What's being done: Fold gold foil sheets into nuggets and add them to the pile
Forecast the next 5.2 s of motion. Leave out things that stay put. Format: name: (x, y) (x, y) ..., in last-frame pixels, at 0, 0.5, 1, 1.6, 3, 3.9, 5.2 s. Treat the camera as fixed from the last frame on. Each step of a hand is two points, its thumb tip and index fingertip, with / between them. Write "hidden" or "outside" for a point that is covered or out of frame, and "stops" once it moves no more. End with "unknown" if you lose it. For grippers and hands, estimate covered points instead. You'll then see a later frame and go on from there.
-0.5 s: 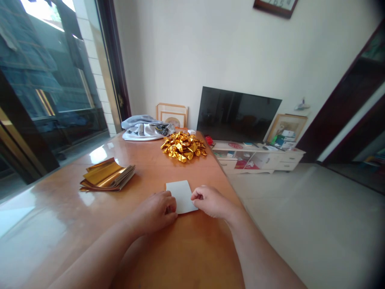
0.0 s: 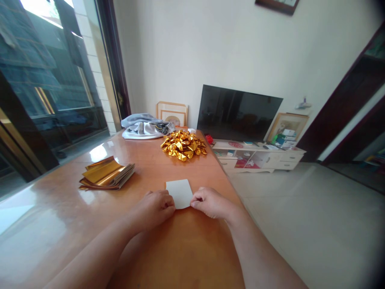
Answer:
left hand: (173, 209)/(171, 215) (176, 205)/(168, 214) (174, 206)/(167, 213) (173, 206)/(164, 213) (172, 207)/(165, 212) (176, 211)/(187, 215) (171, 209)/(183, 209)
right hand: (194, 206)/(195, 210) (193, 203)/(196, 206) (192, 202)/(199, 206) (192, 205)/(201, 208) (192, 206)/(201, 211) (199, 202)/(203, 202) unknown

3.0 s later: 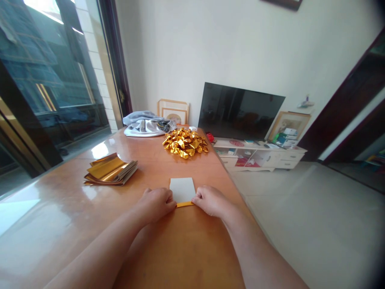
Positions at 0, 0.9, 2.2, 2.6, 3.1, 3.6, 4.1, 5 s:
left hand: (175, 203)/(168, 208) (179, 206)/(189, 210) (174, 204)/(185, 205) (170, 206)/(178, 206) (166, 209)/(176, 207) (167, 209)/(175, 208) (167, 206)/(173, 205) (167, 206)/(172, 204)
right hand: (194, 202)/(203, 207) (201, 198)/(205, 198) unknown

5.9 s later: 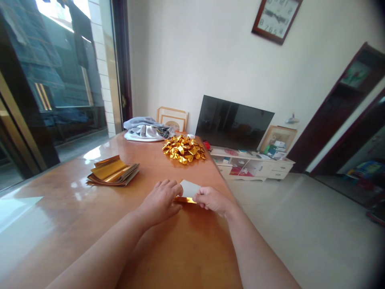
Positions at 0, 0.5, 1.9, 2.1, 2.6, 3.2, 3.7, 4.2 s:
gold foil sheet with white back: (188, 191) (186, 177) (179, 193) stops
left hand: (176, 205)/(180, 199) (176, 187)/(175, 189) (171, 206)/(174, 207) (172, 210)/(175, 211) (172, 204)/(166, 209) (171, 206)/(164, 207) stops
right hand: (194, 201)/(197, 203) (201, 181)/(202, 189) (188, 209)/(188, 205) (189, 209)/(188, 211) (191, 203)/(195, 209) (193, 206)/(195, 208) stops

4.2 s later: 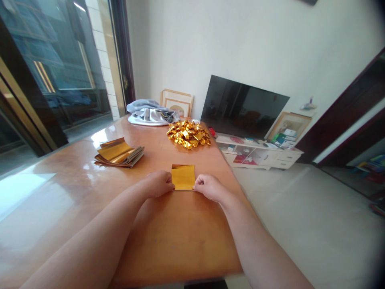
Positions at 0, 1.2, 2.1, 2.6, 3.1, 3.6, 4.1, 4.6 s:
left hand: (173, 187)/(168, 188) (185, 191)/(184, 195) (179, 194)/(183, 198) (170, 191)/(172, 194) (179, 188)/(171, 188) (177, 188)/(169, 187) (172, 188)/(168, 188) (166, 186)/(169, 185)
right hand: (196, 189)/(198, 190) (200, 188)/(202, 188) (200, 201)/(195, 196) (200, 202)/(194, 193) unknown

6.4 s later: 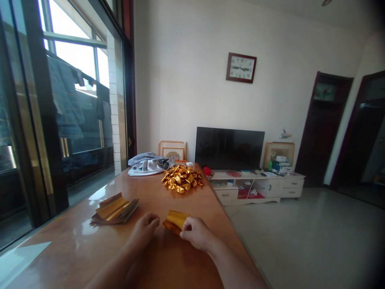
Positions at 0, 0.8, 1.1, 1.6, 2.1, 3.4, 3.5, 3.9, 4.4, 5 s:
gold foil sheet with white back: (175, 222) (180, 209) (177, 213) (179, 214) (180, 225) (176, 228) stops
left hand: (161, 221)/(159, 223) (171, 217)/(170, 222) (169, 217)/(166, 221) (167, 220)/(169, 220) (171, 234)/(173, 237) (168, 242)/(170, 245) (167, 242)/(168, 246) (166, 236)/(163, 242) (164, 235)/(161, 240) (163, 238)/(160, 240)
right hand: (183, 236)/(185, 234) (177, 229)/(181, 229) (180, 222)/(183, 227) (192, 209)/(189, 212) (188, 224)/(187, 217) (187, 240)/(185, 245) (186, 239)/(185, 246) (186, 235)/(188, 242) stops

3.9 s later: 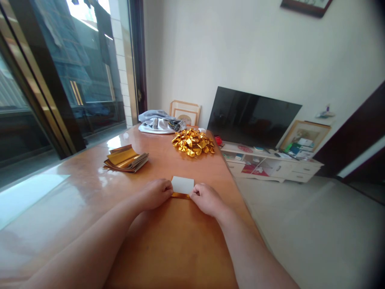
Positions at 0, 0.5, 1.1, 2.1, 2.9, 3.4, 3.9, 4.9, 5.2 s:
left hand: (173, 192)/(169, 196) (171, 190)/(167, 194) (170, 192)/(167, 194) (178, 197)/(180, 201) (179, 200)/(179, 204) (181, 198)/(179, 205) unknown
right hand: (193, 194)/(194, 200) (193, 193)/(195, 200) (194, 194)/(194, 198) (194, 194)/(194, 197) (197, 192)/(194, 194) (186, 203)/(185, 196) (187, 206)/(184, 194) stops

